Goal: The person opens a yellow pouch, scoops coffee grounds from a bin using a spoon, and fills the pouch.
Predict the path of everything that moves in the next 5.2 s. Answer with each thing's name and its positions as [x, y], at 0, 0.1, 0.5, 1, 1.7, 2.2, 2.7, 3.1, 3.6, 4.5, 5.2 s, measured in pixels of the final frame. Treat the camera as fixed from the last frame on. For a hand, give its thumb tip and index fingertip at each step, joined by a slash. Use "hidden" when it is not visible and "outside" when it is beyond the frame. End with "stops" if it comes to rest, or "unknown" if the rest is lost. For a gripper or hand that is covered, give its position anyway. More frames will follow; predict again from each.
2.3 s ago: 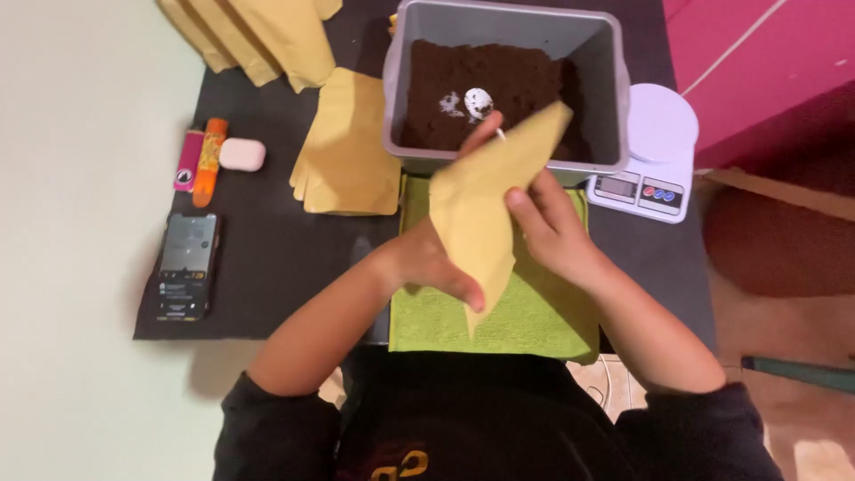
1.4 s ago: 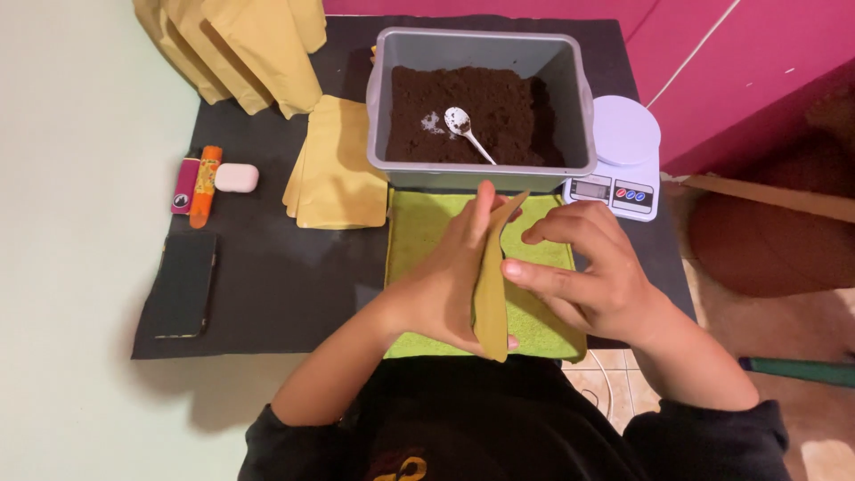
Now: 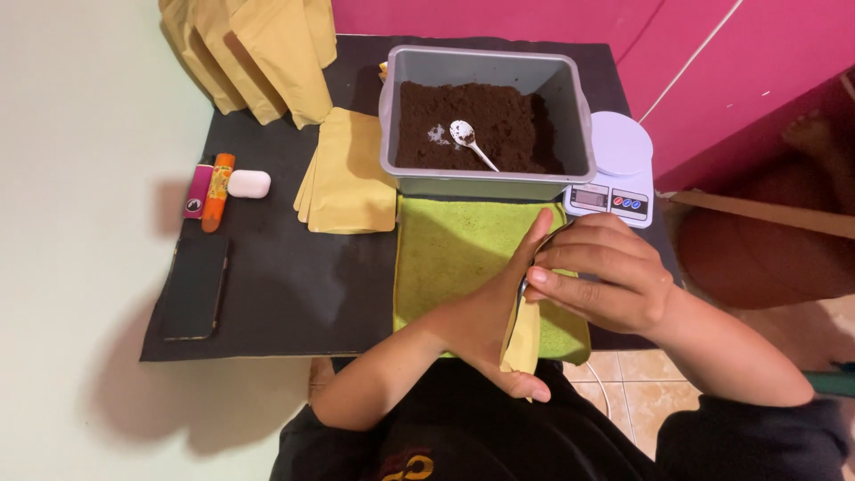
yellow pouch: [524, 314] [525, 316] [532, 324] [543, 376] [582, 419] [554, 248] [538, 252] [526, 260] [543, 256] [424, 189] [363, 197]
white spoon: [470, 142] [470, 142] [470, 142] [470, 142] [470, 142] [470, 142] [470, 142] [470, 142] [470, 142] [470, 142] [463, 119]
left hand: [542, 397]/[534, 215] [544, 400]/[537, 217] [537, 415]/[562, 241] [523, 464]/[586, 314] [550, 384]/[548, 389] [532, 355]/[578, 148] [542, 306]/[579, 163] [534, 296]/[593, 219] [468, 315]/[509, 201] [374, 237]/[388, 167] [355, 186]/[328, 145]
right hand: [525, 289]/[533, 272] [532, 290]/[536, 276] [572, 314]/[554, 298] [559, 325]/[552, 320] [607, 384]/[592, 383] [572, 258]/[575, 252] [616, 236]/[582, 234] [575, 320]/[626, 280] [603, 350]/[537, 287] [566, 230]/[526, 180] [489, 135]/[499, 131]

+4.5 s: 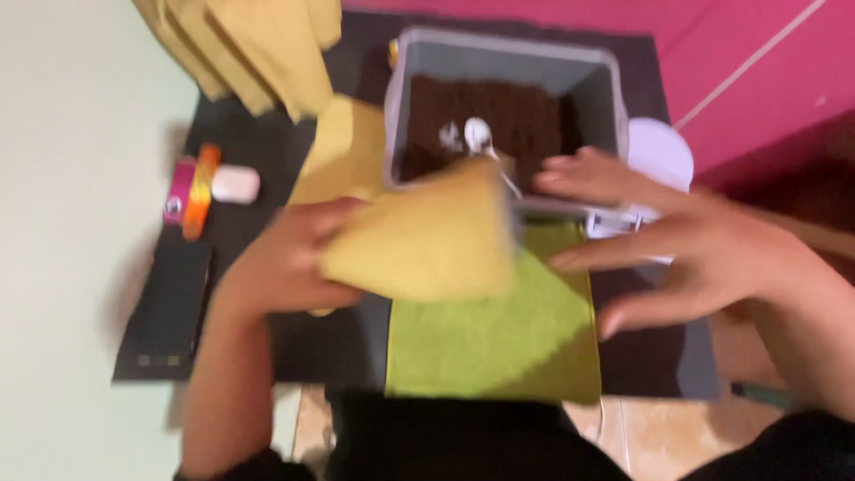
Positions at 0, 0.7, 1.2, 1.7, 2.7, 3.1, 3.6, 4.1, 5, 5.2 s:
yellow pouch: [427, 240] [358, 233] [388, 254] [417, 263] [435, 270] [436, 276] [440, 274] [444, 277] [449, 272] [450, 267]
white spoon: [485, 144] [480, 135] [536, 83] [519, 112] [439, 85] [542, 108] [571, 118] [547, 160] [508, 176] [468, 151]
left hand: [367, 294]/[387, 212] [351, 219]/[322, 169] [369, 251]/[352, 187] [392, 265]/[385, 201] [403, 283]/[403, 215] [402, 287]/[404, 220] [407, 284]/[404, 220] [408, 295]/[407, 223] [412, 286]/[410, 222] [412, 282]/[408, 219]
right hand: [592, 323]/[550, 265] [507, 153]/[518, 148] [582, 96]/[581, 95] [538, 123]/[541, 130] [473, 89]/[464, 87] [580, 106]/[571, 110] [621, 124]/[620, 134] [542, 173]/[544, 186] [534, 174]/[551, 179] [529, 153]/[519, 163]

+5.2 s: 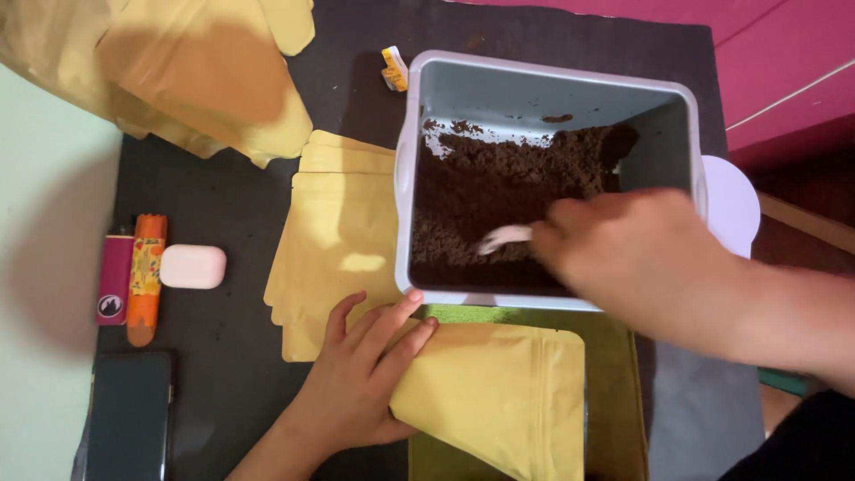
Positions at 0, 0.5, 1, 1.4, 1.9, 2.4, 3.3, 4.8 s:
white spoon: [509, 235] [443, 264] [440, 230] [431, 224] [500, 114] [570, 269] [444, 264] [593, 250]
left hand: [441, 407]/[432, 326] [430, 402]/[429, 326] [440, 407]/[430, 326] [437, 402]/[429, 323] [435, 412]/[433, 326] [429, 404]/[429, 321] [426, 404]/[428, 324] [417, 403]/[435, 324]
right hand: [590, 236]/[578, 252] [472, 256]/[489, 263] [474, 219]/[498, 233] [451, 199]/[481, 217] [546, 106]/[560, 113] [639, 266]/[603, 264] [470, 239]/[481, 254] [609, 239]/[597, 250]

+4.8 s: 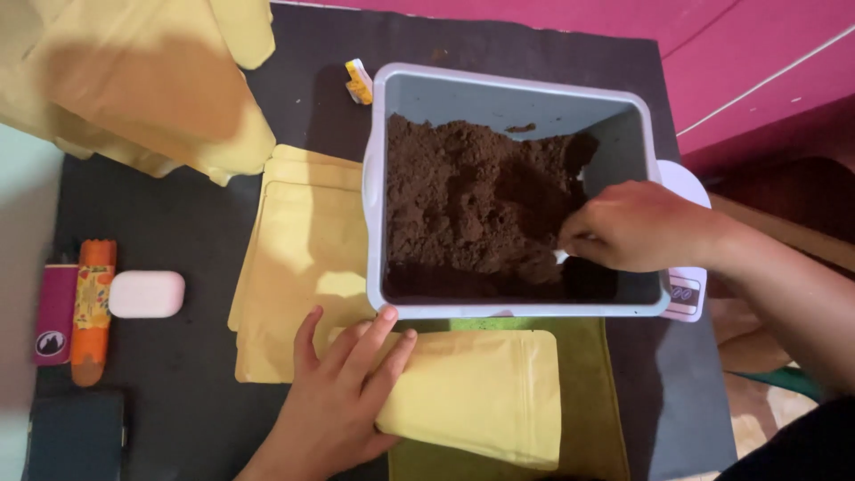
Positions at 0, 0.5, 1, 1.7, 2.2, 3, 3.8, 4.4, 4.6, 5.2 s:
yellow pouch: [470, 393] [471, 392] [470, 389] [469, 387] [467, 389] [306, 379] [293, 254] [298, 265] [307, 248] [280, 259]
white spoon: [561, 255] [572, 159] [595, 211] [574, 262] [528, 251] [510, 159] [530, 211] [415, 198] [489, 218] [484, 265]
left hand: [396, 421]/[410, 339] [391, 432]/[410, 339] [399, 429]/[411, 335] [395, 433]/[410, 336] [392, 434]/[409, 335] [322, 397]/[232, 301] [294, 357]/[191, 248] [342, 339]/[227, 216] [360, 317]/[262, 189] [320, 317]/[204, 197]
right hand: [575, 244]/[564, 255] [642, 140]/[649, 155] [647, 191]/[658, 212] [588, 240]/[590, 254] [544, 229]/[546, 245] [546, 165]/[553, 165] [572, 197]/[573, 205] [444, 169]/[458, 193] [522, 186]/[536, 198] [523, 262]/[525, 268]

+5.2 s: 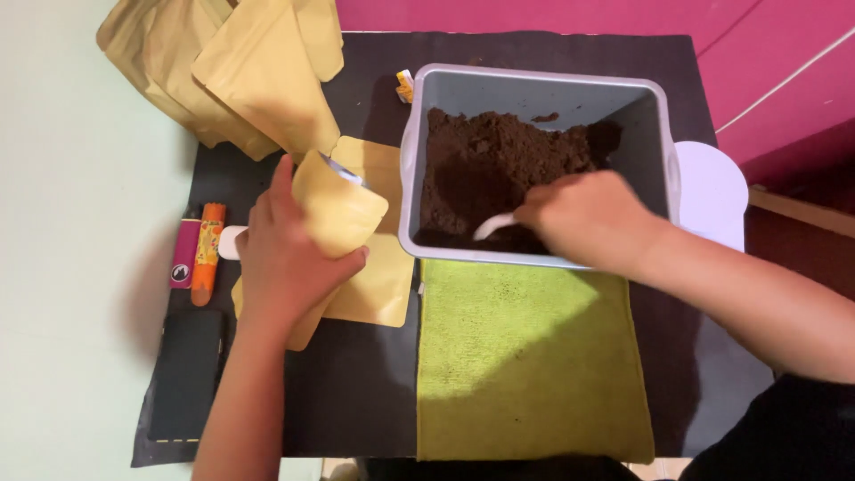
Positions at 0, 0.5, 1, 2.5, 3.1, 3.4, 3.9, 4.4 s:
yellow pouch: [334, 207] [343, 241] [371, 272] [444, 168] [467, 161] [465, 161] [452, 160] [448, 156]
white spoon: [497, 223] [474, 196] [543, 159] [546, 167] [573, 113] [514, 130] [560, 101] [538, 212]
left hand: [361, 257]/[286, 158] [361, 258]/[297, 212] [385, 317]/[337, 227] [427, 224]/[445, 117] [451, 232]/[461, 128] [451, 232]/[459, 127] [437, 224]/[444, 114] [430, 209]/[448, 113]
right hand: [530, 219]/[535, 227] [506, 198]/[523, 201] [578, 158]/[584, 154] [564, 160]/[555, 161] [604, 100]/[593, 108] [533, 128]/[521, 126] [634, 103]/[609, 98] [559, 205]/[541, 211]

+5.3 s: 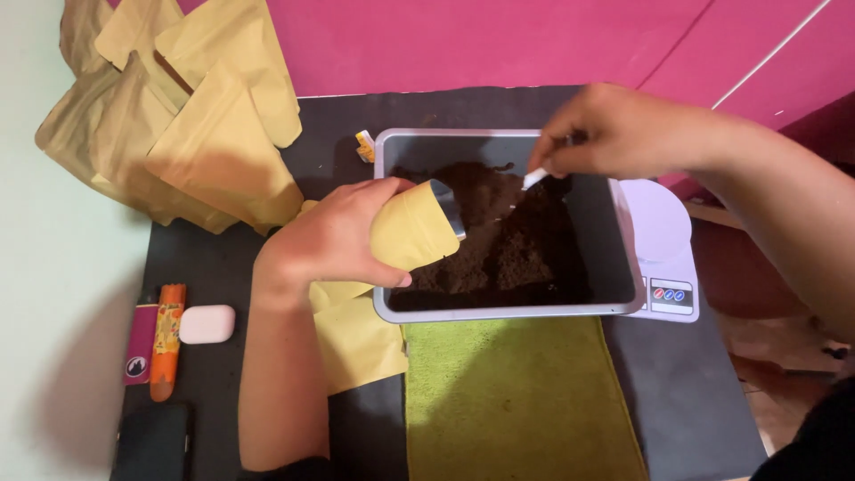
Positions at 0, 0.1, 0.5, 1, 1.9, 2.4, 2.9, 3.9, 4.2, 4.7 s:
yellow pouch: [415, 226] [414, 226] [412, 227] [414, 221] [426, 237] [422, 237] [423, 234] [356, 194] [325, 183] [420, 243]
white spoon: [526, 184] [496, 185] [454, 186] [481, 201] [536, 223] [497, 197] [456, 204] [527, 208] [506, 226] [505, 236]
left hand: [404, 281]/[413, 194] [404, 282]/[417, 196] [403, 284]/[417, 180] [404, 275]/[416, 175] [406, 296]/[428, 180] [404, 293]/[427, 180] [412, 292]/[430, 171] [383, 264]/[367, 121] [376, 239]/[317, 107] [445, 281]/[411, 165]
right hand: [548, 163]/[531, 170] [516, 163]/[500, 173] [510, 192]/[477, 183] [514, 197]/[493, 196] [555, 210]/[538, 215] [516, 180]/[499, 189] [503, 214]/[477, 198] [579, 220]/[560, 209] [547, 229]/[532, 222] [546, 236]/[532, 232]

